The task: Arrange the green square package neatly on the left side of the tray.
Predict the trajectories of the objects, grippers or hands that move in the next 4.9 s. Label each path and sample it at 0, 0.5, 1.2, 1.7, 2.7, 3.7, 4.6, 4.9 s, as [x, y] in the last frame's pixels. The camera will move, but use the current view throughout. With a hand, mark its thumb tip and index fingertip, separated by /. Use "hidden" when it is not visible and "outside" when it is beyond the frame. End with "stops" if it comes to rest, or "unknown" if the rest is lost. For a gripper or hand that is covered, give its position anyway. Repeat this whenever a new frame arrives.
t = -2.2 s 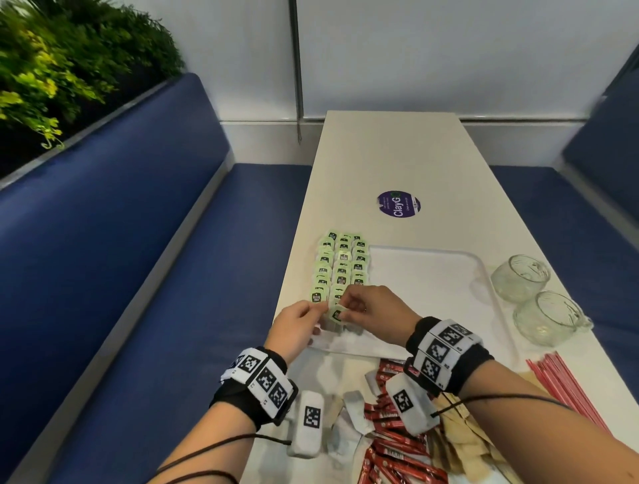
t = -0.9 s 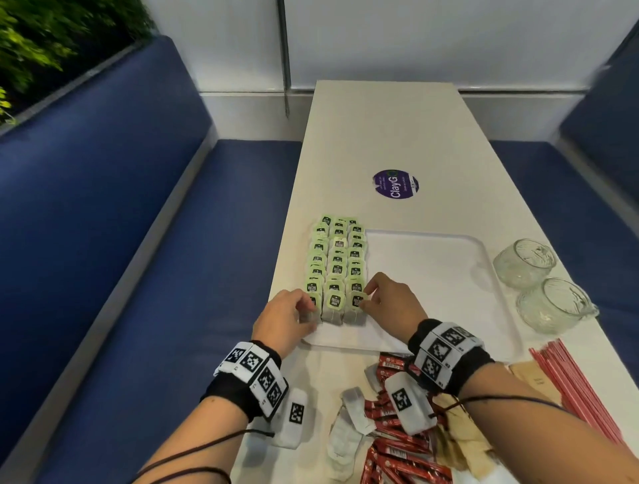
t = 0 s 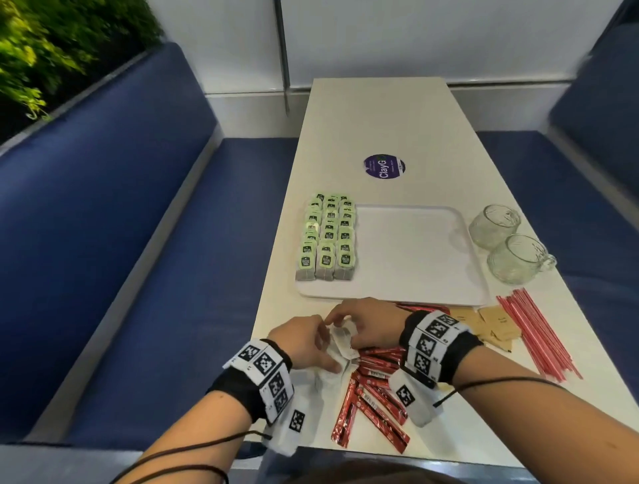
bunch of pale green square packets: [342, 341] [338, 346] [331, 336] [345, 286] [320, 306] [304, 266] [266, 246] [287, 247]
green square packet: hidden hidden hidden hidden [350, 312] [349, 269] [306, 268] hidden
left hand: [341, 368]/[327, 337] [331, 365]/[319, 336] [322, 341]/[323, 331] [353, 281]/[363, 274] [336, 304]/[338, 315] [321, 263]/[322, 273] [276, 250]/[277, 245] [304, 247]/[302, 242]
right hand: [349, 343]/[327, 322] [349, 344]/[338, 327] [332, 341]/[336, 334] [350, 309]/[352, 294] [354, 313]/[355, 307] [348, 260]/[351, 264] [309, 260]/[309, 259] [315, 242]/[320, 238]

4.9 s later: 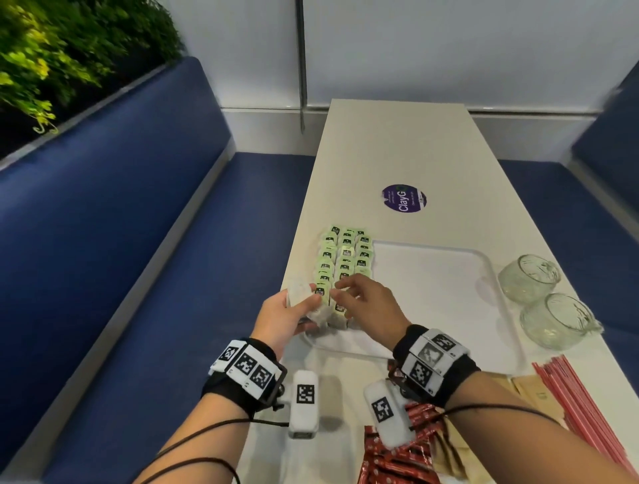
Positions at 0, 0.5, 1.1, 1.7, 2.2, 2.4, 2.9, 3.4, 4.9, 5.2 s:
bunch of pale green square packets: [300, 296] [348, 306] [352, 303] [296, 304] [311, 299] [335, 303] [350, 306] [341, 306] [334, 309] [330, 305]
green square packet: hidden [378, 307] [361, 318] [346, 326] [341, 317] hidden hidden hidden hidden hidden
left hand: [318, 295]/[316, 287] [362, 312]/[364, 315] [367, 310]/[370, 312] [297, 302]/[309, 299] [316, 303]/[318, 301] [344, 308]/[347, 305] [364, 311]/[366, 318] [357, 312]/[359, 318] [355, 308]/[355, 315] [347, 306]/[350, 319]
right hand: [331, 292]/[337, 286] [385, 306]/[388, 312] [377, 303]/[373, 290] [347, 321]/[351, 323] [343, 308]/[351, 293] [349, 300]/[352, 303] [368, 307]/[368, 316] [373, 317]/[376, 321] [372, 296]/[376, 306] [360, 297]/[364, 294]

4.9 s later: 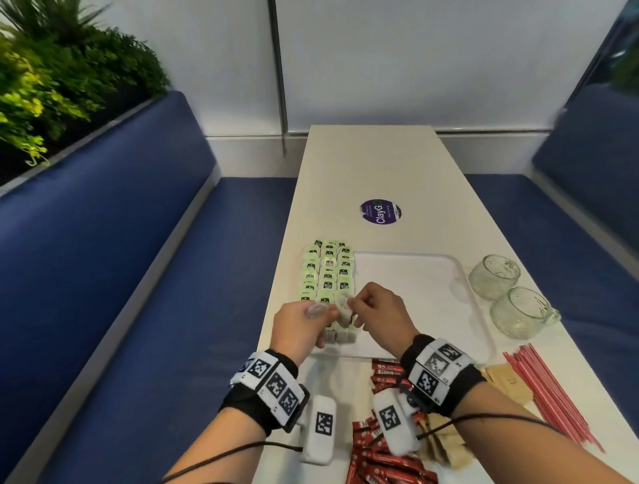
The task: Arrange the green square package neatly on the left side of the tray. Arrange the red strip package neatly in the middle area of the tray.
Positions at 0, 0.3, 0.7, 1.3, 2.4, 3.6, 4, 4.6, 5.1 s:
bunch of pale green square packets: [316, 310] [313, 307] [293, 320] [309, 312] [322, 330] [322, 337] stops
green square packet: [343, 307] [337, 302] [346, 329] [342, 333] stops
red Nescafe stick: hidden hidden hidden hidden hidden outside [342, 441] [361, 403] [332, 407]
left hand: [337, 310]/[337, 316] [329, 309]/[333, 320] [293, 307]/[304, 308] [311, 320]/[301, 301] [318, 327]/[314, 331] outside/[346, 465] [343, 447]/[339, 430] [389, 399]/[378, 427] [343, 387]/[348, 401]
right hand: [352, 298]/[356, 307] [340, 299]/[344, 297] [350, 329]/[355, 334] [336, 306]/[340, 302] [357, 316]/[360, 325] [382, 445]/[397, 421] [388, 475]/[393, 443] [380, 423]/[384, 412] [384, 460]/[388, 436]

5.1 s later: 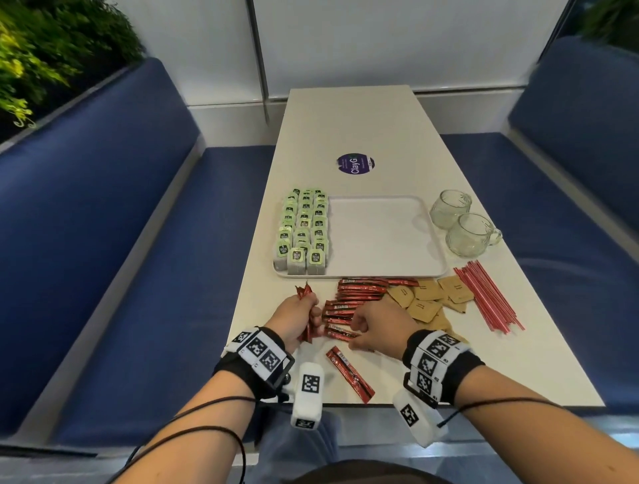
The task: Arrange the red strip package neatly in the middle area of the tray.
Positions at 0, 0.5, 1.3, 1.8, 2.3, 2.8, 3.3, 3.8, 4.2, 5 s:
red Nescafe stick: [340, 334] [336, 290] [331, 212] [350, 202] [342, 200] [341, 192] stops
red Nescafe stick: hidden hidden hidden hidden [308, 197] [327, 200] [336, 197] [330, 196] [336, 196] [345, 211]
red Nescafe stick: [305, 307] [306, 278] [302, 206] [290, 186] [287, 191] [304, 197] [309, 202] [307, 189] [301, 190] [287, 200]
left hand: [314, 293]/[317, 301] [324, 287]/[324, 282] [316, 207]/[319, 216] [298, 187]/[305, 191] [302, 187]/[306, 200] [329, 201]/[322, 193] [329, 197]/[330, 206] [329, 187]/[330, 193] [320, 188]/[321, 200] [302, 192]/[308, 205]
right hand: [347, 342]/[351, 329] [345, 290]/[345, 294] [345, 208]/[344, 210] [364, 198]/[365, 204] [354, 187]/[366, 194] [340, 191]/[339, 191] [333, 189]/[334, 187] [332, 197]/[333, 203] [354, 191]/[348, 195] [356, 205]/[365, 203]

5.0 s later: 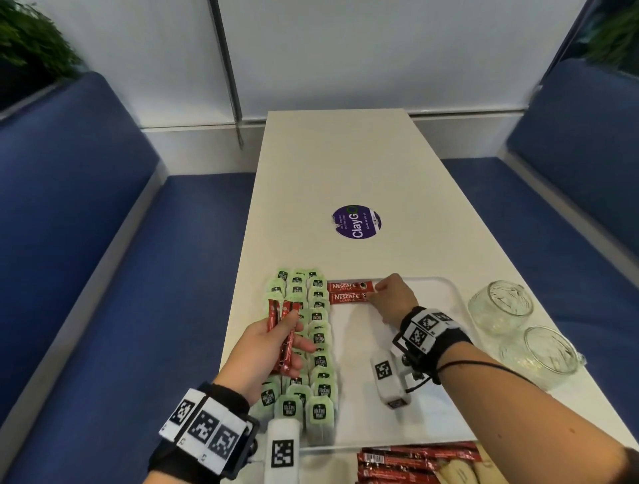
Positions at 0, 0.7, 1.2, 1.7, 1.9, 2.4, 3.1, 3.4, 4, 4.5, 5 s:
red Nescafe stick: [289, 334] [347, 341] [349, 345] [365, 355] [374, 356] [366, 329] [351, 306] stops
red Nescafe stick: [274, 321] [329, 342] [302, 333] [319, 335] [321, 317] [299, 302] [302, 316] [332, 328] [352, 351] [330, 320] [364, 324]
left hand: [296, 310]/[305, 324] [355, 345]/[352, 344] [331, 339]/[334, 347] [356, 343]/[351, 334] [350, 319]/[345, 317] [303, 310]/[296, 303] [306, 321]/[306, 326] [331, 334]/[329, 337] [359, 364]/[349, 352] [334, 323]/[330, 321] [299, 317]/[304, 315]
right hand: [367, 292]/[379, 289] [354, 318]/[347, 338] [361, 331]/[362, 332] [357, 343]/[361, 315] [348, 340]/[353, 331] [385, 323]/[383, 326] [362, 296]/[379, 306] [342, 293]/[341, 315] [342, 326]/[354, 307] [362, 327]/[364, 329] [391, 318]/[391, 329]

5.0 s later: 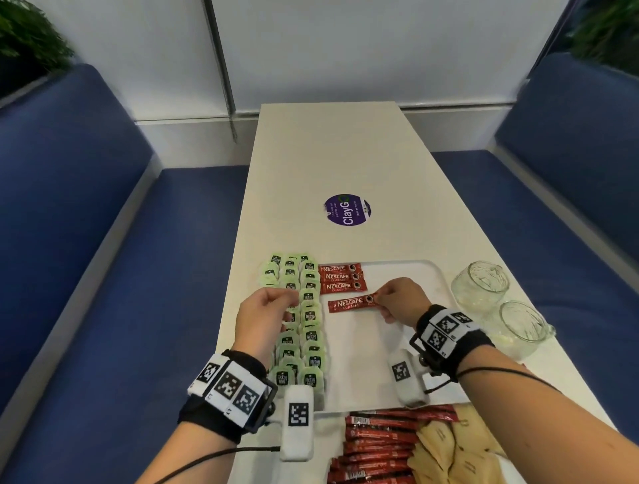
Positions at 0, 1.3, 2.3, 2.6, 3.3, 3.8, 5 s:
red Nescafe stick: hidden hidden [368, 464] [369, 444] [354, 390] [339, 394] [359, 319]
small bunch of red Nescafe sticks: hidden outside outside [327, 468] [314, 429] [280, 389] [279, 333]
left hand: [290, 294]/[295, 292] outside/[356, 479] outside [310, 472]/[325, 479] [325, 406]/[335, 398] [326, 381]/[319, 379] [289, 317]/[300, 314]
right hand: [378, 297]/[378, 307] [380, 445]/[384, 440] [385, 461]/[382, 445] [386, 456]/[384, 446] [366, 405]/[362, 409] [364, 393]/[357, 404] [379, 317]/[388, 323]

